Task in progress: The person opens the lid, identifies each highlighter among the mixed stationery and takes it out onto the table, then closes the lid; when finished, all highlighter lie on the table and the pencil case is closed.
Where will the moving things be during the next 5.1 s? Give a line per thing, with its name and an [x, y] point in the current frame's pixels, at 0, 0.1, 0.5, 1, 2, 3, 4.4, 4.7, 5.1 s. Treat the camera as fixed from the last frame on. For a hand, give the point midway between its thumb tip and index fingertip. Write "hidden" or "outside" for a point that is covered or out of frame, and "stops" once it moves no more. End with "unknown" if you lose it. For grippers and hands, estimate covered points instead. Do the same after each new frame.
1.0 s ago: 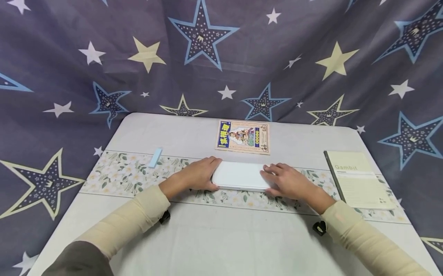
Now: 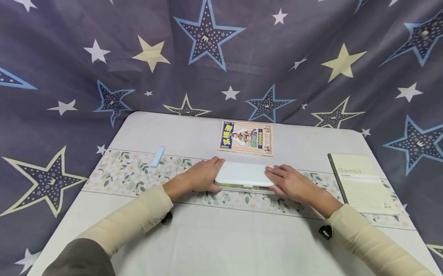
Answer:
left hand: [219, 174] [220, 174] [219, 171] [218, 169] [216, 165] stops
right hand: [262, 177] [262, 178] [266, 172] [270, 163] [271, 145] [275, 144] [241, 174] stops

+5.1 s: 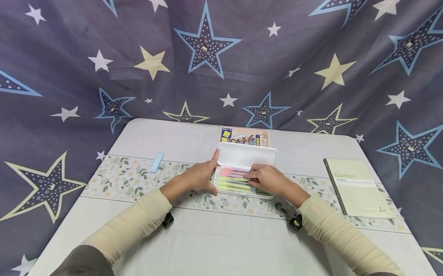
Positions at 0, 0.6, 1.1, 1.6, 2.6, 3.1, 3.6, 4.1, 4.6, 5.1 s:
yellow highlighter: [235, 179] [235, 180] [242, 175] [253, 173] [278, 170] [292, 171] [299, 176] stops
right hand: [240, 180] [242, 178] [249, 175] [259, 172] [287, 170] [301, 173] [306, 176] [307, 177] [307, 174] [293, 168]

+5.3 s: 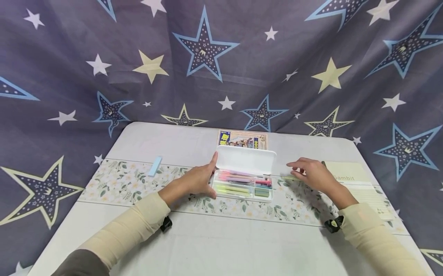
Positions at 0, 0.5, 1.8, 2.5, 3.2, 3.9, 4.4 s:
purple highlighter: hidden [237, 179] [237, 179] [237, 178] [243, 175] [253, 174] [265, 174]
right hand: [284, 169] [267, 171] [240, 180] [241, 179] [248, 177] [262, 175] [275, 174]

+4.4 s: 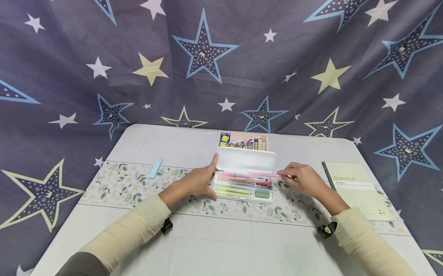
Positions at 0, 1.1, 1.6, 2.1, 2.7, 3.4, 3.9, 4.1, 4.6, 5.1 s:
purple highlighter: [265, 175] [296, 172] [300, 174] stops
right hand: [275, 175] [305, 175] [306, 176] [306, 176] [306, 176] [296, 172] [283, 170] [278, 171] [262, 174] [249, 177]

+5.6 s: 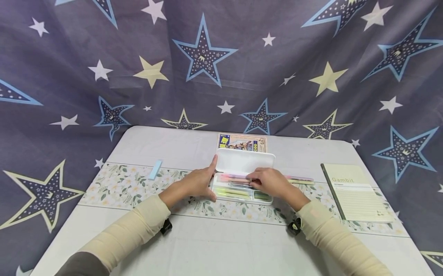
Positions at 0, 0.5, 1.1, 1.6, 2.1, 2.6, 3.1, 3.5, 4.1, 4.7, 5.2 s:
peach-orange highlighter: [235, 179] [236, 180] [238, 181] [245, 179] [254, 178] [267, 176] [280, 175] [292, 176] [295, 175] stops
right hand: [243, 181] [243, 181] [248, 181] [255, 180] [264, 177] [276, 176] [290, 176] [299, 176] [303, 175] stops

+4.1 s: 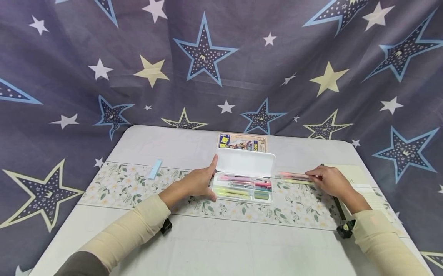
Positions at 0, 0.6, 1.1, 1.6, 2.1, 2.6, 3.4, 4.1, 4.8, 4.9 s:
right hand: [303, 175] [304, 175] [304, 176] [304, 175] [301, 173] [285, 173] [259, 176] [244, 177] [242, 180] [242, 180]

